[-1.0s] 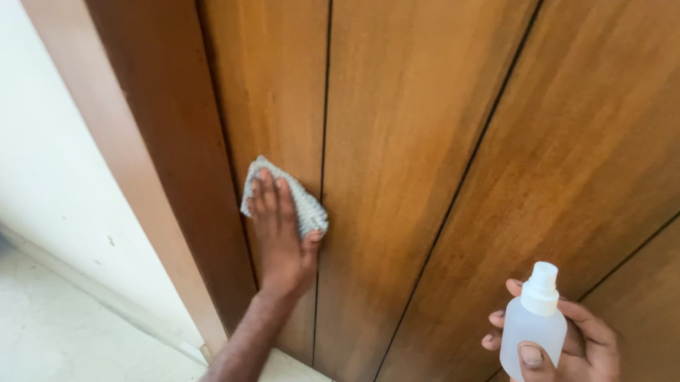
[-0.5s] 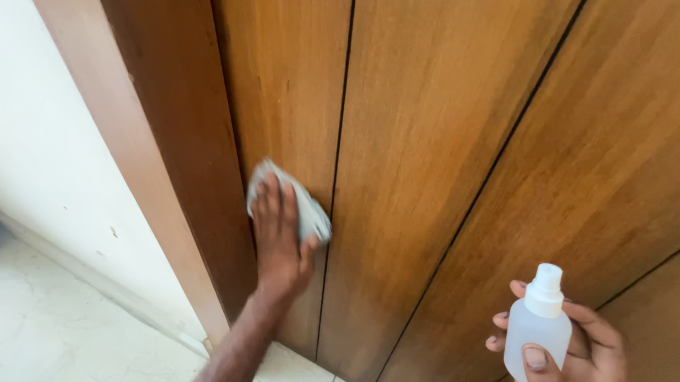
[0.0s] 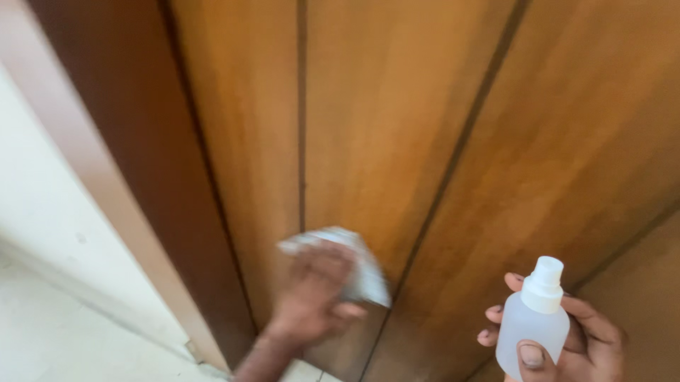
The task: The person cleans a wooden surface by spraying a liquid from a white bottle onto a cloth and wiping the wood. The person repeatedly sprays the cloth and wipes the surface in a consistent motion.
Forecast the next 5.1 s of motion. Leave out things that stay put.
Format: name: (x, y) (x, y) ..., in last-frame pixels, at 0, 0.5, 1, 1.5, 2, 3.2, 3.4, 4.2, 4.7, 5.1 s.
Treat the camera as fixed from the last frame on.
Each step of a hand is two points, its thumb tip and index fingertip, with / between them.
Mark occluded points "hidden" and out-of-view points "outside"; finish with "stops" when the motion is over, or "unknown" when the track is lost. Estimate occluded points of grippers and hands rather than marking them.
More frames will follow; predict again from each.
light grey cleaning cloth: (340, 263) (388, 289) (403, 262) (375, 235) (359, 217) (401, 229) (460, 315) (363, 283) (368, 283) (363, 264)
small white spray bottle: (534, 325) (586, 341) (611, 348) (626, 357) (663, 367) (676, 366) (659, 369) (610, 345) (574, 337) (487, 308)
left hand: (361, 312)/(349, 254) (408, 352)/(405, 291) (443, 323)/(420, 256) (422, 287)/(385, 227) (400, 267)/(360, 210) (445, 284)/(411, 221) (481, 368)/(482, 309) (382, 326)/(382, 277) (388, 331)/(392, 280) (384, 307)/(373, 250)
right hand: (533, 342)/(555, 291) (580, 360)/(626, 314) (609, 370)/(657, 321) (626, 380)/(671, 324) outside outside outside (611, 370)/(652, 315) (569, 359)/(612, 312) (481, 323)/(514, 282)

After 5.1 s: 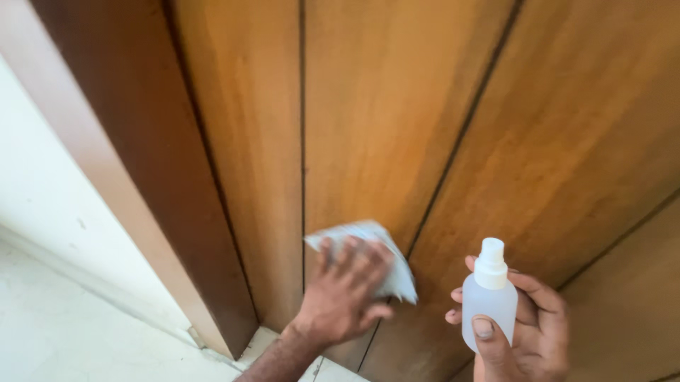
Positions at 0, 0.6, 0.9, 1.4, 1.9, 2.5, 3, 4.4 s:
light grey cleaning cloth: (363, 257) (277, 222) (254, 179) (300, 208) (464, 299) (455, 264) (377, 227) (434, 289)
small white spray bottle: (490, 301) (469, 297) (495, 301) (589, 320) (648, 341) outside outside (593, 334)
left hand: (384, 300)/(374, 243) (301, 239)/(255, 202) (302, 192)/(244, 157) (341, 244)/(300, 195) (499, 365)/(495, 299) (512, 328)/(476, 254) (426, 258)/(368, 208) (462, 341)/(460, 288)
right hand: (484, 316)/(518, 275) (464, 310)/(494, 272) (490, 315)/(520, 273) (587, 335)/(625, 293) (653, 363)/outside outside outside (590, 352)/(635, 308)

